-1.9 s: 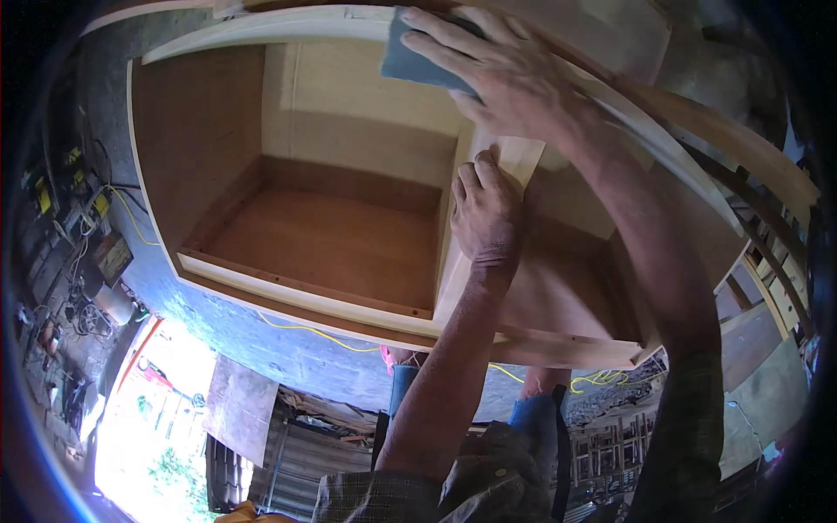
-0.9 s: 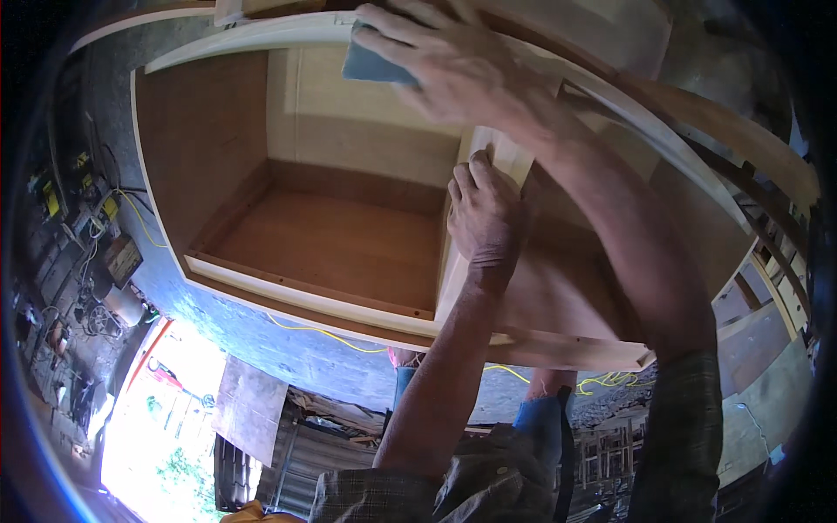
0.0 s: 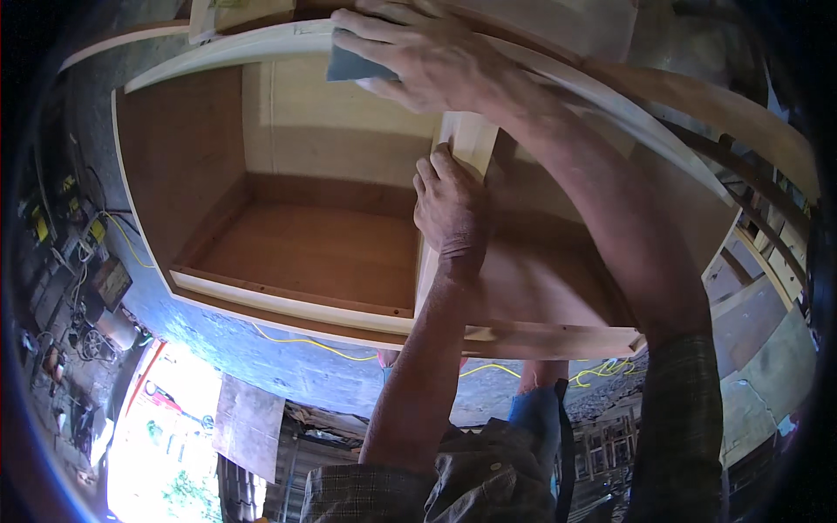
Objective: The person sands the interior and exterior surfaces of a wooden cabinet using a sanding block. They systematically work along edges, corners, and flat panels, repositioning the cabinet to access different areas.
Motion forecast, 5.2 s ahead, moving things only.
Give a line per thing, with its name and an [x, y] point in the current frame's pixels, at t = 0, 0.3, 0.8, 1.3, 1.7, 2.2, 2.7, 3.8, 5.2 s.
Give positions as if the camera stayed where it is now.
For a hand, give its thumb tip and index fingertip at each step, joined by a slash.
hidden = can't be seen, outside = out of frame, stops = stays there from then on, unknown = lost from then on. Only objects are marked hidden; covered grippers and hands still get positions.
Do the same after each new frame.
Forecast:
blue-gray sanding block: [364, 55] [597, 110] [412, 46] [392, 45] [558, 224] [619, 337] [627, 376] [556, 381] [588, 334]
wooden cabinet: [425, 199] [425, 199] [425, 199] [425, 199] [464, 198] [473, 229] [512, 279] [626, 314] [617, 262]
left hand: [492, 162]/[444, 148] [484, 172]/[440, 150] [483, 168]/[446, 147] [461, 167]/[445, 153] [476, 166]/[437, 167] [464, 149]/[410, 136] [483, 318]/[490, 297] [639, 345]/[643, 311] [654, 275]/[648, 261]
right hand: [394, 83]/[356, 33] [607, 129]/[589, 82] [436, 71]/[402, 20] [434, 64]/[382, 20] [676, 288]/[686, 267] [608, 329]/[624, 317] [622, 372]/[611, 364] [555, 385]/[536, 384] [594, 333]/[578, 319]

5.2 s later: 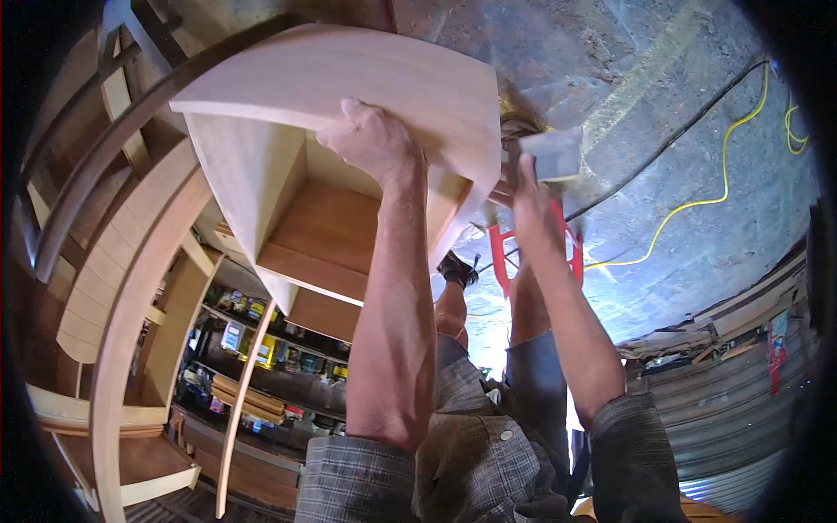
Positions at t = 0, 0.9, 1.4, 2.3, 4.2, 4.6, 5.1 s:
blue-gray sanding block: [549, 156] [373, 294] [360, 221] [322, 252] [321, 217] [329, 251] [350, 311]
wooden cabinet: [343, 177] [360, 294] [348, 303] [331, 247] [345, 292] [339, 299] [337, 311]
left hand: [353, 102]/[342, 112] [390, 333]/[391, 314] [379, 337]/[371, 329] [378, 299]/[403, 278] [364, 340]/[366, 344] [368, 338]/[372, 341] [366, 344]/[369, 334]
right hand: [531, 158]/[501, 166] [371, 293]/[357, 284] [382, 230]/[368, 212] [346, 252]/[336, 231] [343, 218]/[331, 206] [336, 255]/[329, 239] [354, 319]/[361, 308]

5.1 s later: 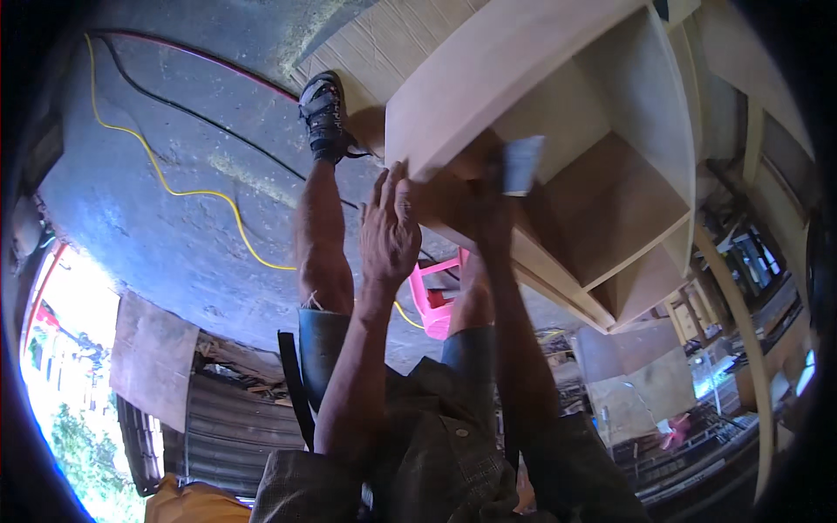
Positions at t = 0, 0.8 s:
blue-gray sanding block: [521, 165] [520, 183]
wooden cabinet: [556, 163] [552, 117]
left hand: [412, 190]/[400, 161] [474, 117]/[481, 81]
right hand: [504, 169]/[503, 176] [486, 174]/[495, 180]

